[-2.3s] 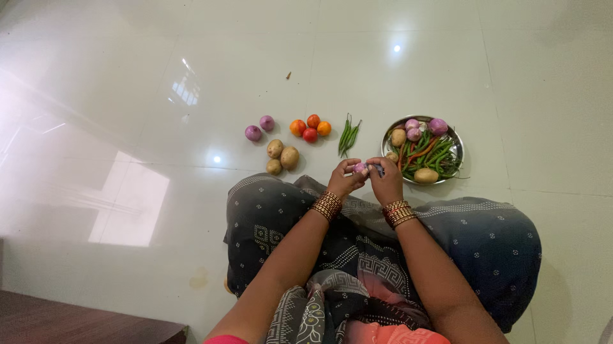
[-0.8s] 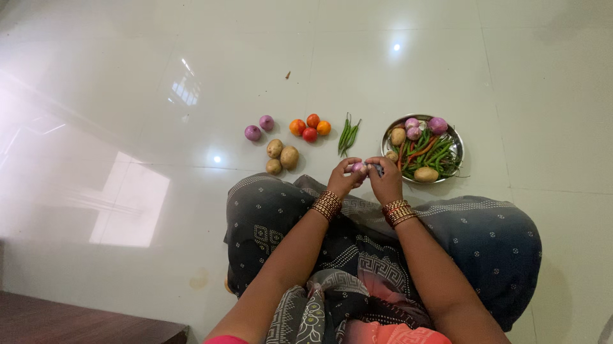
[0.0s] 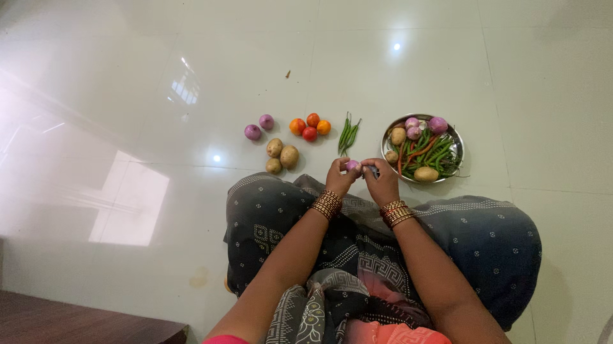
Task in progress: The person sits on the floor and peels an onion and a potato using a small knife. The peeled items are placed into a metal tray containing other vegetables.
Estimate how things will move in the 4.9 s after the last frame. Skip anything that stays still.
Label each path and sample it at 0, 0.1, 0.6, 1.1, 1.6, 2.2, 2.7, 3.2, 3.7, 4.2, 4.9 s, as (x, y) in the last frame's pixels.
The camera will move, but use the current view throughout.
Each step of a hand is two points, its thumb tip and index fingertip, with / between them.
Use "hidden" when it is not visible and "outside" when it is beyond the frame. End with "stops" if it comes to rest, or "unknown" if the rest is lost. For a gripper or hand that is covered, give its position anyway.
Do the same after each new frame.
left hand: (359, 166)/(348, 159) (358, 165)/(347, 159) (366, 171)/(356, 159) (368, 171)/(362, 165) (366, 170)/(354, 161) (364, 169)/(353, 159) (361, 168)/(353, 156) (365, 170)/(361, 161) (365, 172)/(358, 163) (362, 171)/(356, 158) (362, 170)/(349, 159)

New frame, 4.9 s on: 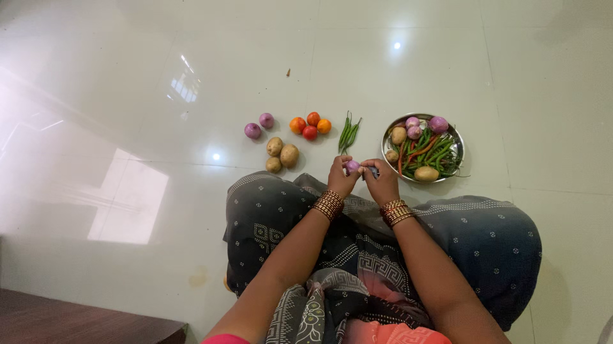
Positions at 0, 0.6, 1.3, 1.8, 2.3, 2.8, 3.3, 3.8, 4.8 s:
small purple onion: (351, 167) (331, 145) (243, 95) (247, 110) (252, 119) stops
left hand: (362, 170)/(349, 158) (343, 143)/(328, 139) (254, 90)/(238, 86) (251, 104)/(243, 99) (253, 108)/(244, 104) (245, 127)/(238, 118) (252, 127)/(237, 120) (333, 171)/(326, 165) (347, 177)/(341, 168)
right hand: (364, 168)/(364, 165) (361, 182)/(357, 179) (351, 198)/(364, 163) (350, 192)/(365, 158) (352, 195)/(366, 160) (352, 197)/(366, 163) (351, 198)/(366, 164) (341, 196)/(346, 191) (370, 219)/(364, 224)

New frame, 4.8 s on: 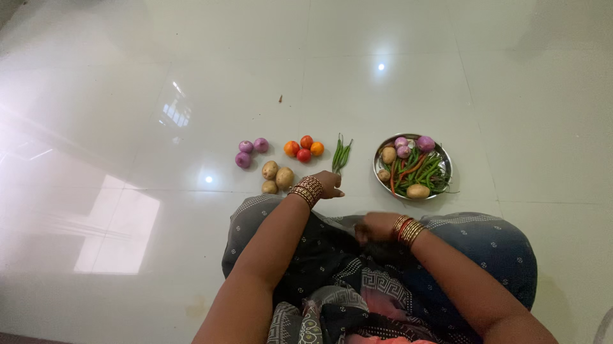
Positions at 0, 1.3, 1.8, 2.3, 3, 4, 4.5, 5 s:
large purple onion: (425, 143) (421, 143) (380, 158) (358, 191) (353, 184) (341, 174) (353, 184) (348, 183)
small blue-grey cloth: hidden hidden (390, 149) (376, 167) (378, 159) (367, 161) (378, 161) (375, 175)
left hand: (341, 196)/(335, 187) (345, 186)/(338, 181) (354, 163)/(348, 159) (354, 173)/(354, 172) (363, 169)/(360, 159) (349, 157)/(346, 155) (364, 176)/(361, 166) (358, 184)/(352, 174)
right hand: (366, 236)/(360, 241) (412, 132)/(421, 116) (375, 156)/(380, 140) (373, 168)/(372, 153) (375, 159)/(376, 152) (367, 163)/(365, 155) (378, 161)/(377, 153) (375, 175)/(374, 169)

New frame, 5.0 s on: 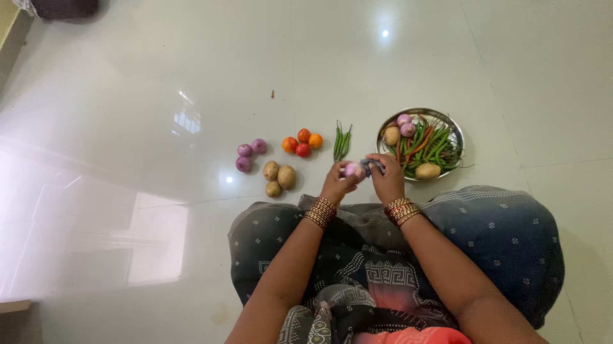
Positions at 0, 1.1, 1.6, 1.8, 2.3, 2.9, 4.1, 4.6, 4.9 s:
large purple onion: (353, 172) (343, 172) (351, 171) (342, 168) (346, 175) (345, 175) (353, 177) (350, 177) (341, 175)
small blue-grey cloth: (372, 165) (360, 181) (368, 170) (357, 175) (362, 175) (361, 174) (366, 173) (365, 174) (356, 177)
left hand: (357, 176)/(351, 165) (345, 172)/(340, 164) (352, 170)/(348, 166) (341, 166)/(338, 164) (347, 170)/(344, 167) (347, 171)/(344, 168) (358, 175)/(352, 170) (354, 175)/(350, 170) (345, 170)/(340, 169)
right hand: (371, 165)/(369, 158) (361, 180)/(358, 174) (367, 169)/(364, 164) (359, 175)/(356, 168) (362, 175)/(359, 169) (362, 174)/(359, 168) (366, 172)/(364, 167) (366, 173)/(364, 168) (358, 177)/(355, 171)

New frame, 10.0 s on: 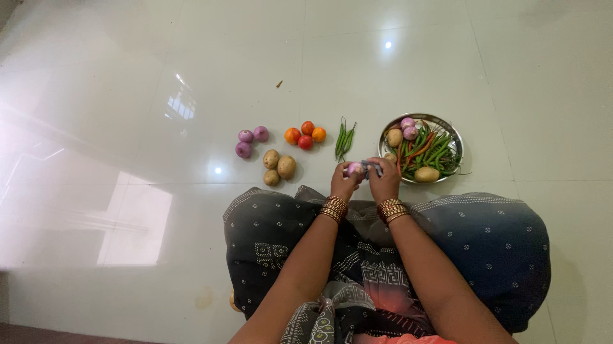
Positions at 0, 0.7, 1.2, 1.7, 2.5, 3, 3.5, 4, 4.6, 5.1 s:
small blue-grey cloth: (371, 168) (369, 168) (373, 168) (370, 169) (373, 167) (371, 169) (359, 174) (366, 169) (375, 167) (374, 167)
left hand: (358, 170)/(353, 165) (356, 168)/(352, 162) (361, 170)/(359, 164) (355, 168)/(354, 169) (362, 171)/(355, 168) (359, 169)/(352, 166) (349, 164)/(339, 162) (354, 167)/(346, 162) (361, 171)/(357, 163) (361, 170)/(358, 166)
right hand: (371, 167)/(371, 162) (370, 168)/(369, 163) (372, 165)/(371, 161) (369, 168)/(368, 163) (373, 166)/(372, 161) (370, 167)/(370, 162) (359, 172)/(358, 167) (364, 169)/(365, 164) (374, 165)/(374, 161) (374, 165)/(374, 160)

